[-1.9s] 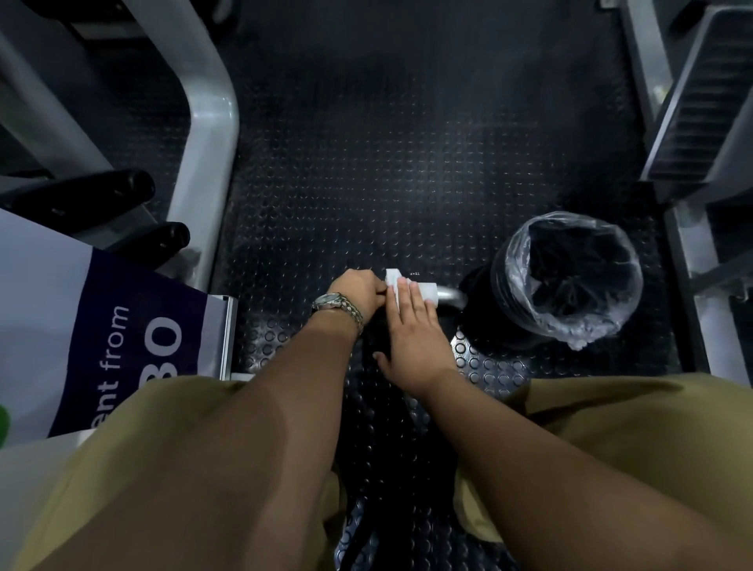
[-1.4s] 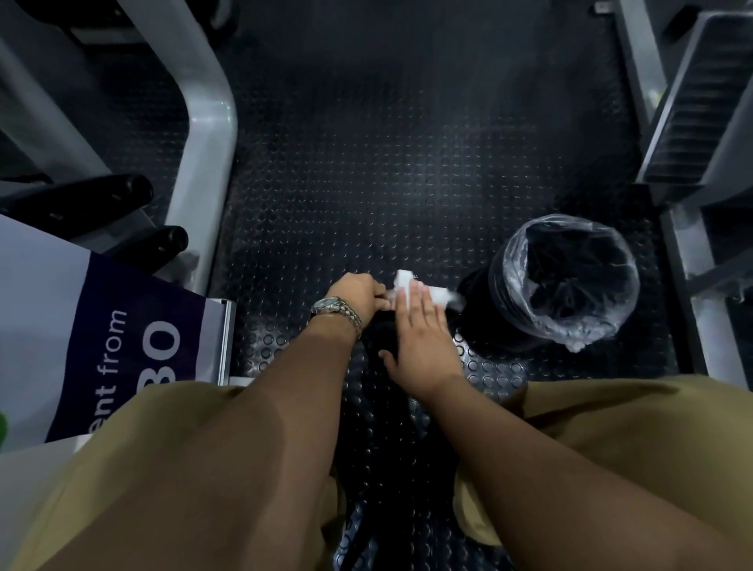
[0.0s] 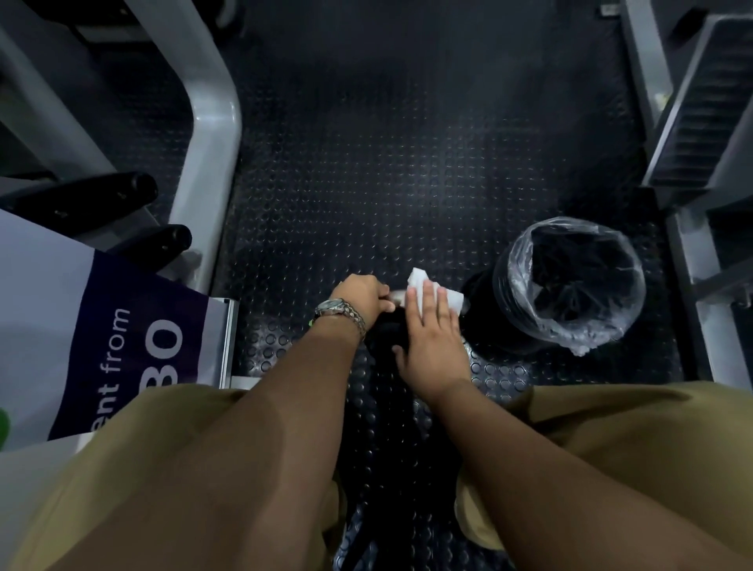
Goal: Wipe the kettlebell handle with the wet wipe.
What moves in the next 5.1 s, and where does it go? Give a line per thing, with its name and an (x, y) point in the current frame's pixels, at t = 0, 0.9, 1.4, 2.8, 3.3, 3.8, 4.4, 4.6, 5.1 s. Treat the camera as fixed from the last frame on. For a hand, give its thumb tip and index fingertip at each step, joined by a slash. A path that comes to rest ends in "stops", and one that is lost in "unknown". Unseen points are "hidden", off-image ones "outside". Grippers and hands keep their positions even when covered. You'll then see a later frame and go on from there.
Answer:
white wet wipe: (432, 292) (422, 291) (426, 293) (425, 290) (424, 289) (437, 289) (406, 284) (424, 291) (435, 289)
right hand: (401, 343)/(417, 287) (407, 351)/(411, 290) (393, 354)/(416, 291) (374, 354)/(408, 288) (371, 339)/(413, 286) (382, 332)/(427, 282) (361, 332)/(397, 278) (373, 340)/(412, 286) (384, 332)/(423, 281)

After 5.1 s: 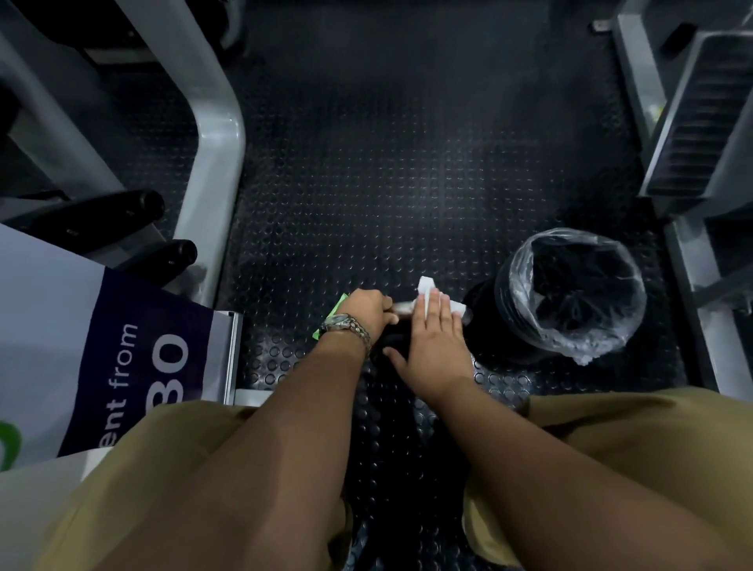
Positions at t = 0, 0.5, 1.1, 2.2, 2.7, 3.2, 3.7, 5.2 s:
white wet wipe: (438, 300) (431, 298) (414, 296) (424, 301) (426, 298) (415, 307) (434, 311) (423, 309)
right hand: (388, 344)/(426, 293) (378, 347)/(421, 292) (367, 346)/(403, 289) (388, 359)/(414, 297) (390, 350)/(415, 293) (411, 315)/(425, 314) (405, 288)/(413, 299) (417, 292)/(430, 299)

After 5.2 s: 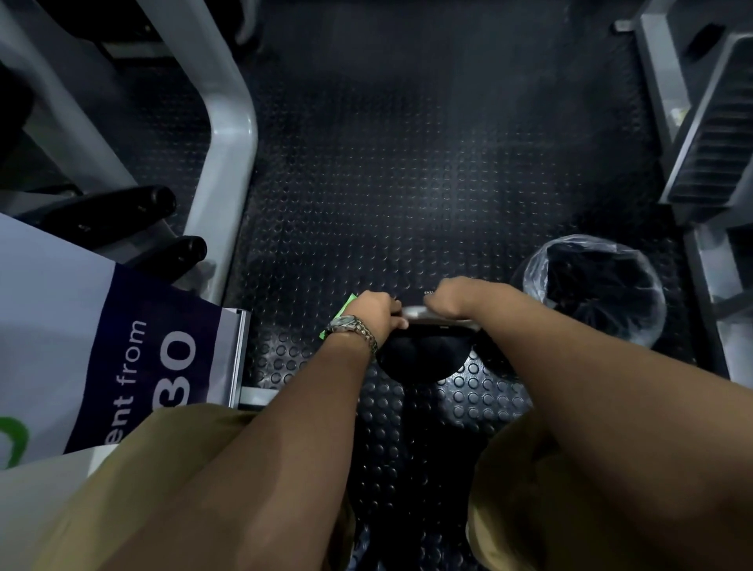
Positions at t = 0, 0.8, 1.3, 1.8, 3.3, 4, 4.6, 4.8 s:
left hand: (404, 321)/(396, 312) (389, 319)/(387, 319) (391, 320)/(388, 318) (397, 323)/(395, 319) stops
right hand: (428, 297)/(441, 304) (401, 296)/(409, 312) (404, 298)/(409, 315) (405, 288)/(418, 314) (421, 291)/(429, 304) (410, 285)/(425, 310) (419, 293)/(424, 307) (405, 284)/(415, 307)

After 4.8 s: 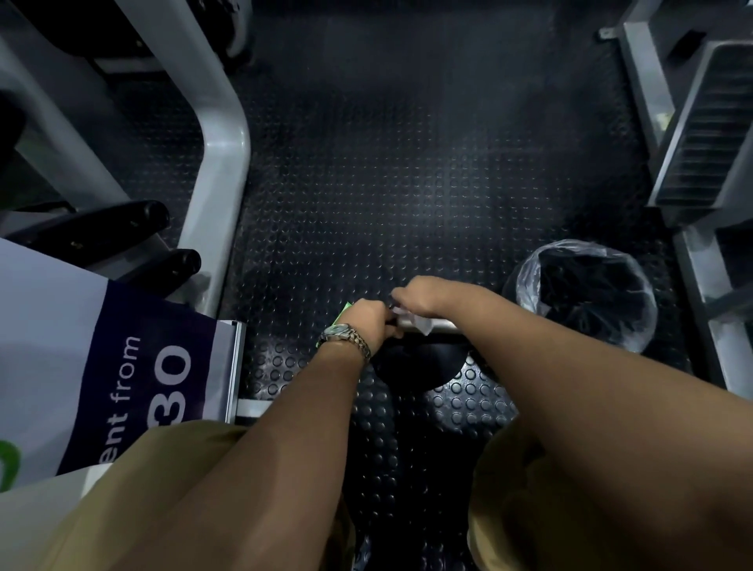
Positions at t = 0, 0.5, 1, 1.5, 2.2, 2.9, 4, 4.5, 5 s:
white wet wipe: (414, 321) (433, 325) (441, 323) (434, 324) (412, 320) (420, 329) (419, 326) (437, 324) (442, 324)
right hand: (399, 293)/(410, 315) (412, 298)/(422, 318) (418, 299)/(429, 316) (419, 300)/(427, 313) (396, 289)/(407, 312) (400, 313)/(407, 324) (406, 303)/(415, 315) (413, 293)/(425, 315) (416, 301)/(425, 316)

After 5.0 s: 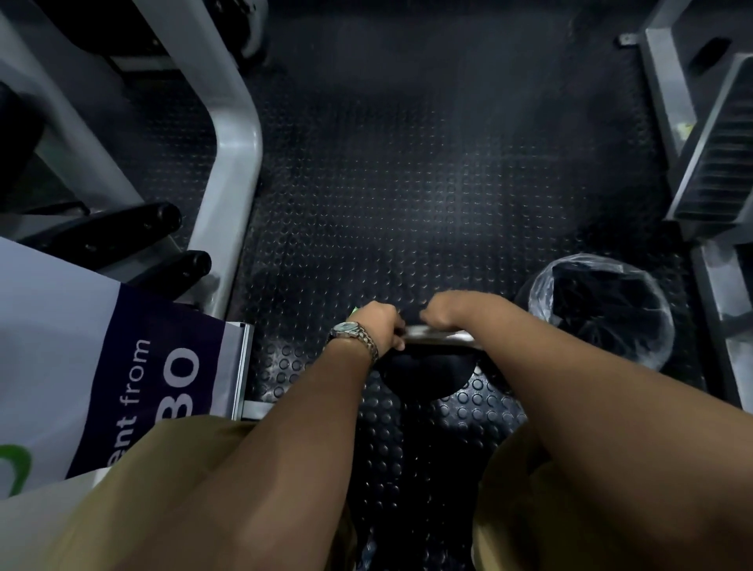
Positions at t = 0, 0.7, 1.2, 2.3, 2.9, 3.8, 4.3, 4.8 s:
white wet wipe: (452, 337) (425, 336) hidden hidden (425, 341) (432, 342) (431, 338) (451, 377)
left hand: (401, 344)/(402, 324) (399, 345)/(389, 332) (390, 333)/(393, 332) (402, 344)/(400, 331) (395, 339)/(396, 332) (397, 342)/(397, 333) (393, 336)/(396, 335) (402, 339)/(399, 327)
right hand: (426, 313)/(435, 328) (406, 325)/(418, 334) (410, 325)/(420, 337) (439, 327)/(445, 330) (418, 327)/(428, 337) (423, 329)/(435, 337) (418, 326)/(421, 338) (453, 360)/(450, 364)

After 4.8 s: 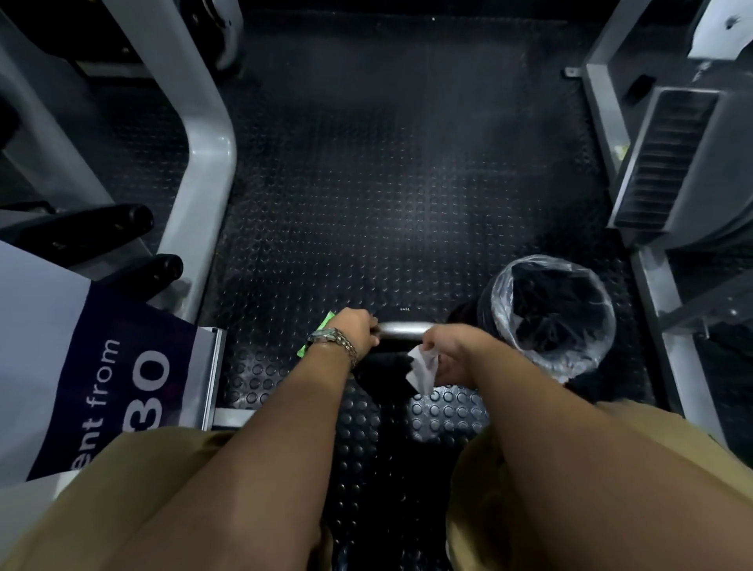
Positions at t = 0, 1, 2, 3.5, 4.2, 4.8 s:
white wet wipe: (422, 369) (394, 329) (414, 326) (393, 330) (396, 330) (413, 330)
right hand: (424, 352)/(421, 356) (405, 313)/(397, 315) (434, 292)/(419, 300) (412, 289)/(389, 310) (415, 289)/(397, 314) (450, 285)/(421, 308)

